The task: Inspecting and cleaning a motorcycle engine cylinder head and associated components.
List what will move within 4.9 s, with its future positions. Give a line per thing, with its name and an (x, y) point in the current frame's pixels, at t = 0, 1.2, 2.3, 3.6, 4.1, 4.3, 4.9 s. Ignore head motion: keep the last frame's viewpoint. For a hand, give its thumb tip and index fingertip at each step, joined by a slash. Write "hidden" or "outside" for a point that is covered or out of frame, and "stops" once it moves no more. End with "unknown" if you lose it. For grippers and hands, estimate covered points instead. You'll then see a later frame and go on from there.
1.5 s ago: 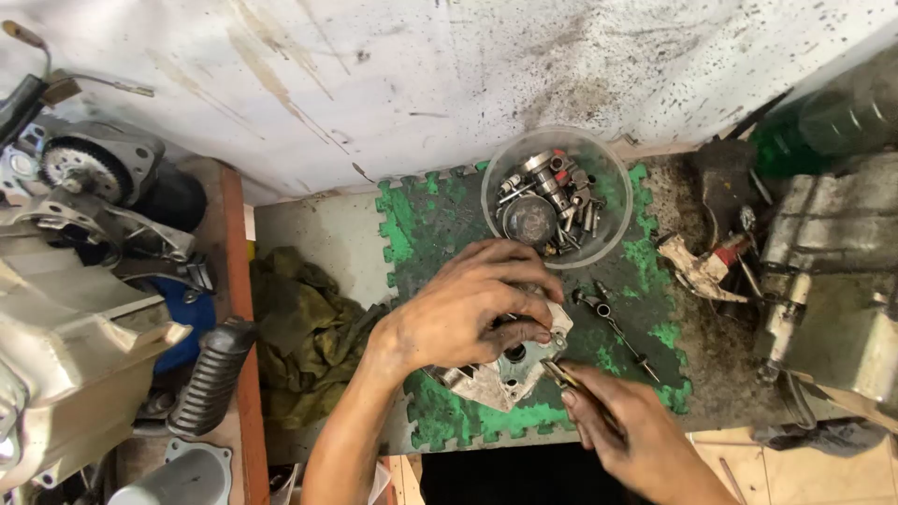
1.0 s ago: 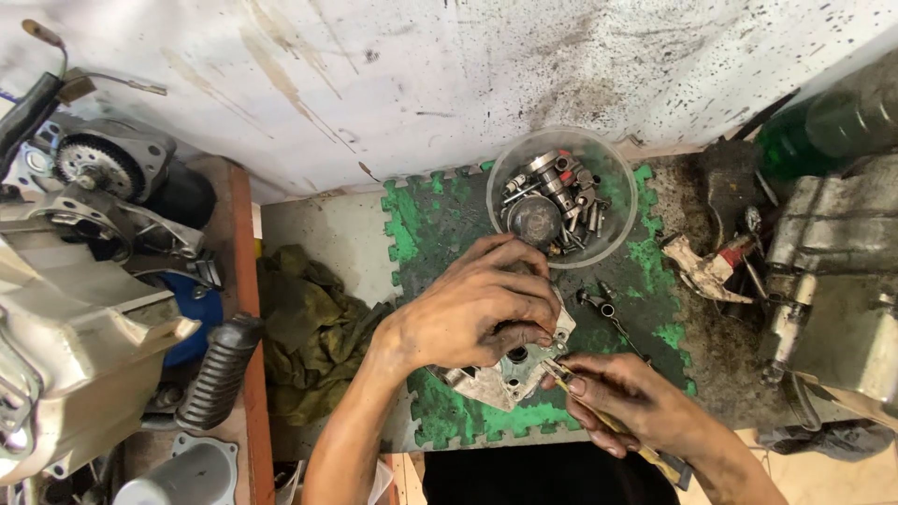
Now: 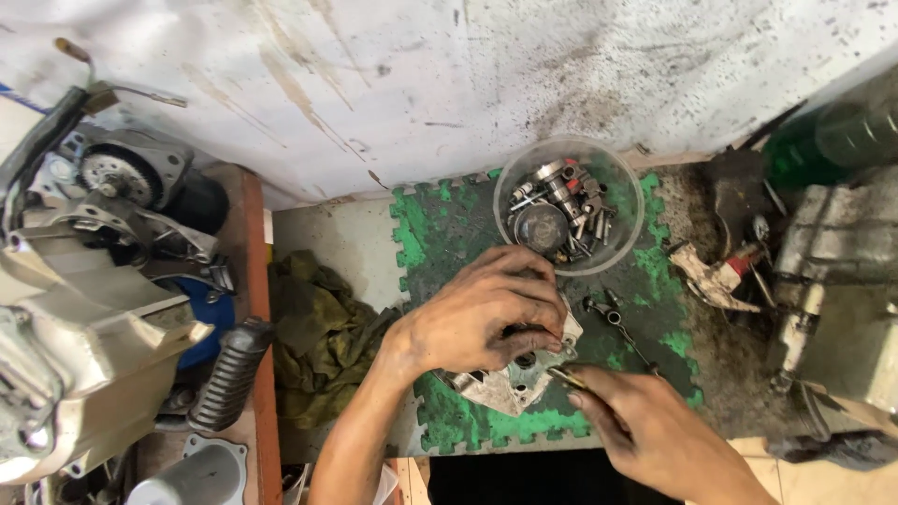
aluminium cylinder head: (508, 373) (507, 371) (504, 334) (477, 349) (533, 350) stops
yellow utility knife: (589, 393) (628, 414) (654, 340) (654, 340) (654, 340) (654, 340) (633, 356)
small blue-green gasket: (536, 368) (553, 360) (581, 394) hidden hidden hidden hidden
left hand: (549, 354)/(554, 341) (556, 348)/(562, 331) (553, 453)/(573, 441) (468, 389)/(400, 309) (519, 394)/(483, 353) (493, 418)/(472, 366) (522, 334)/(517, 302)
right hand: (570, 400)/(570, 375) (609, 435)/(587, 405) (605, 402)/(612, 406) (536, 389)/(532, 297) (566, 355)/(561, 289) (582, 346)/(577, 289) (637, 338)/(665, 294)

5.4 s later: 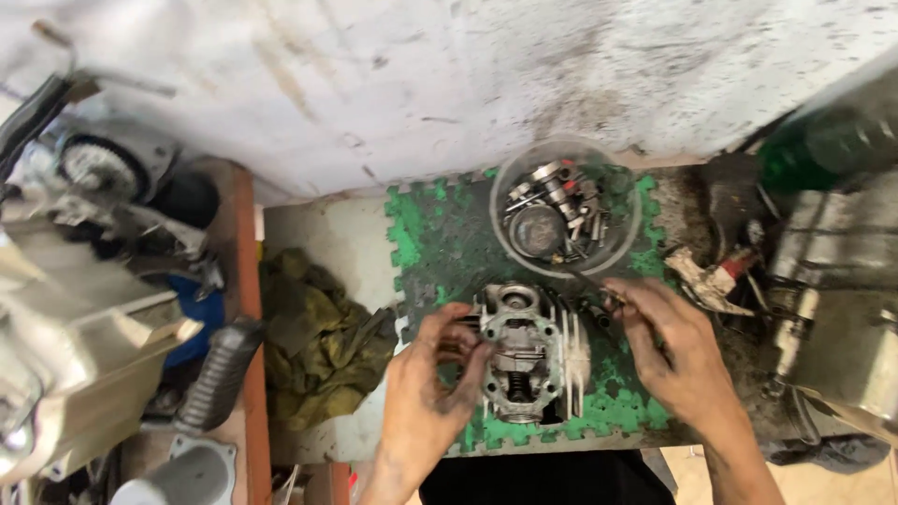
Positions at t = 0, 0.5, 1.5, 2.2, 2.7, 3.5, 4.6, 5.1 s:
aluminium cylinder head: (522, 355) (516, 358) (522, 357) (520, 358) (518, 355) (518, 355) (491, 370) (501, 414)
yellow utility knife: (617, 297) (652, 298) (644, 262) (652, 267) (673, 279) (669, 350) stops
left hand: (488, 350)/(467, 308) (491, 340)/(481, 302) (504, 323)/(496, 304) (493, 318)/(497, 305) (471, 313)/(477, 292) (496, 431)/(458, 342) (413, 390)/(443, 343) unknown
right hand: (628, 315)/(612, 281) (550, 315)/(553, 287) (529, 311)/(530, 292) (528, 312)/(532, 296) (541, 291)/(546, 277) (558, 432)/(584, 324) (562, 432)/(568, 345) (558, 456)/(560, 427)

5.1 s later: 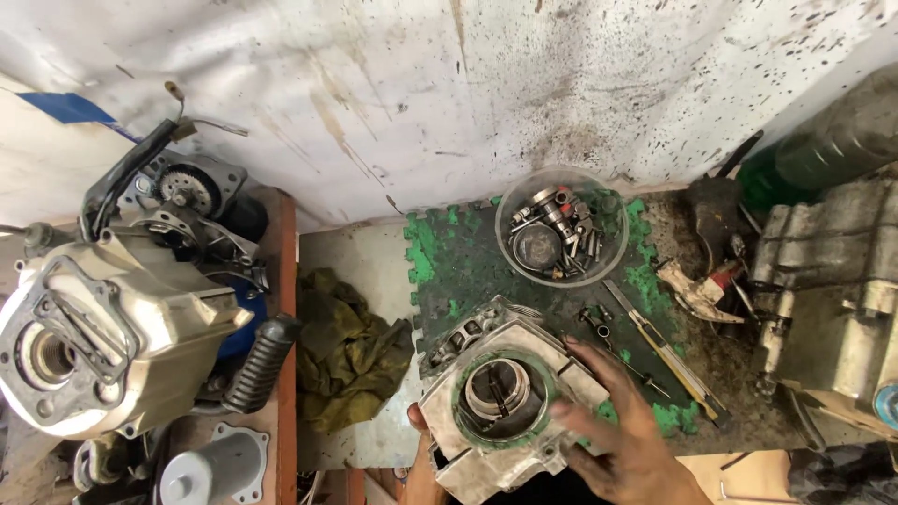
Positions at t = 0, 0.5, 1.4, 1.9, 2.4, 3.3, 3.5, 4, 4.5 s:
aluminium cylinder head: (505, 398) (503, 403) (512, 409) (512, 410) (510, 408) (514, 402) (517, 404) (524, 410) (505, 396)
green ring gasket: (504, 398) (504, 398) (560, 429) (557, 430) (544, 418) (561, 421) (559, 423) (557, 412) (580, 440)
right hand: (560, 440)/(556, 402) (584, 475)/(557, 434) (571, 414)/(571, 400) (588, 441)/(577, 428) (592, 438)/(585, 409) outside/(548, 463) (575, 488)/(564, 456) (608, 420)/(600, 385) (578, 396)/(586, 363)

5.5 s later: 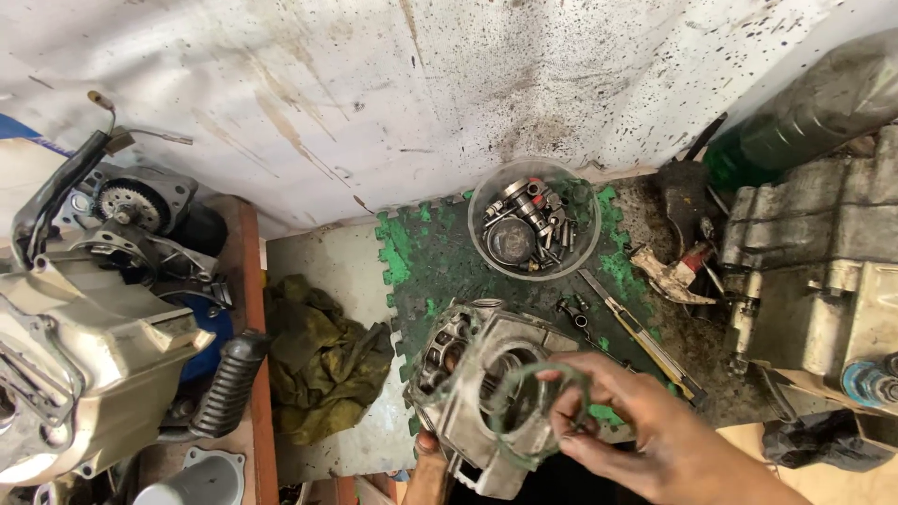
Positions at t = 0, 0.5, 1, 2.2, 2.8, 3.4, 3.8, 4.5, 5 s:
aluminium cylinder head: (491, 394) (465, 393) (472, 386) (485, 355) (501, 357) (489, 351) (479, 341) (485, 337) (467, 332)
green ring gasket: (536, 411) (590, 227) (544, 221) stops
left hand: outside/(455, 467) (410, 500)/(444, 451) (410, 474)/(444, 429) (439, 421)/(453, 377) (459, 443)/(447, 380) (427, 399)/(431, 370) (441, 378)/(424, 354) (456, 365)/(415, 332) (371, 308)/(372, 299)
right hand: (565, 446)/(541, 368) (594, 267)/(620, 188) (555, 366)/(546, 309) (518, 386)/(520, 297) (553, 358)/(532, 315) (540, 348)/(534, 327) (526, 337)/(521, 317) (524, 342)/(524, 317) (500, 334)/(505, 310)

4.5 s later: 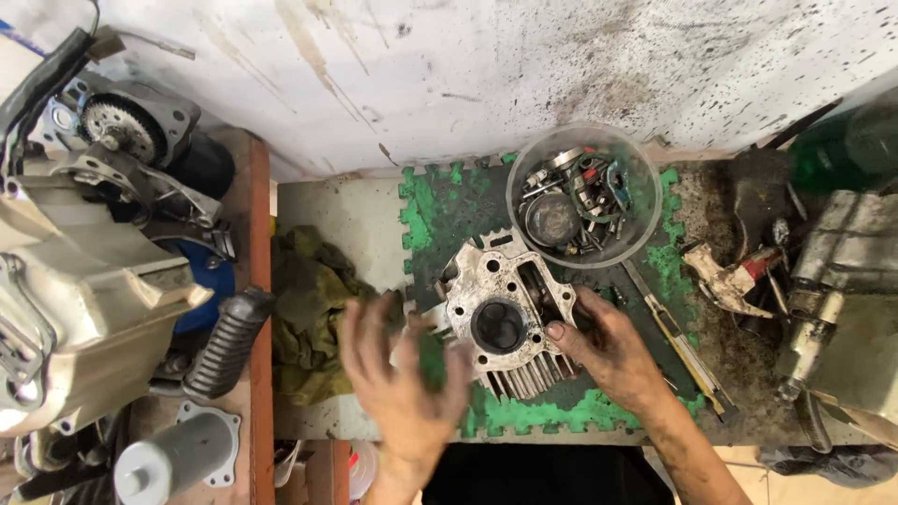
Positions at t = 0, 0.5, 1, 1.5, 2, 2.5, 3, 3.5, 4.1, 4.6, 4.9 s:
aluminium cylinder head: (505, 317) (492, 315) (498, 319) (534, 344) (509, 338) (531, 344) (521, 352) (513, 333) (508, 328) (502, 330) (508, 323)
left hand: (476, 349)/(436, 309) (388, 273)/(389, 264) (491, 353)/(436, 274) (519, 409)/(448, 349) (506, 407)/(496, 411) (542, 408)/(569, 405) (513, 414)/(515, 375) (509, 392)/(499, 372) (512, 399)/(504, 370) (473, 391)/(444, 288) (500, 410)/(490, 374)
right hand: (549, 331)/(551, 302) (528, 321)/(537, 295) (521, 339)/(551, 258) (564, 375)/(592, 294) (545, 360)/(554, 288) (617, 349)/(606, 315) (552, 319)/(550, 293) (543, 398)/(557, 332) (566, 390)/(577, 337) (549, 384)/(563, 303) (640, 401)/(650, 384)

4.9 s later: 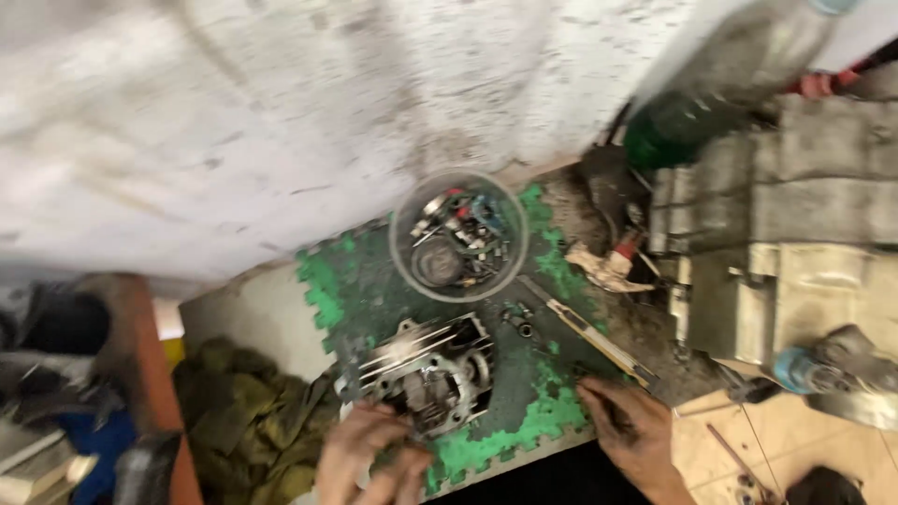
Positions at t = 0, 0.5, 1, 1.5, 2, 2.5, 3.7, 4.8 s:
small metal rocker arm: (523, 328) (523, 328) (523, 328) (523, 328) (523, 328) (523, 328) (566, 305) hidden
left hand: (442, 462)/(416, 434) (486, 410)/(473, 369) (499, 402)/(480, 367) (548, 458)/(559, 442) (492, 473)/(484, 467) (506, 477)/(498, 472) (456, 482)/(447, 476) (364, 446)/(354, 440)
right hand: (580, 399)/(583, 380) (722, 424)/(725, 421) (696, 429)/(698, 423) (555, 376)/(555, 344) (557, 329)/(553, 306) (547, 361)/(552, 331) (548, 310)/(552, 293) (536, 313)/(535, 296)

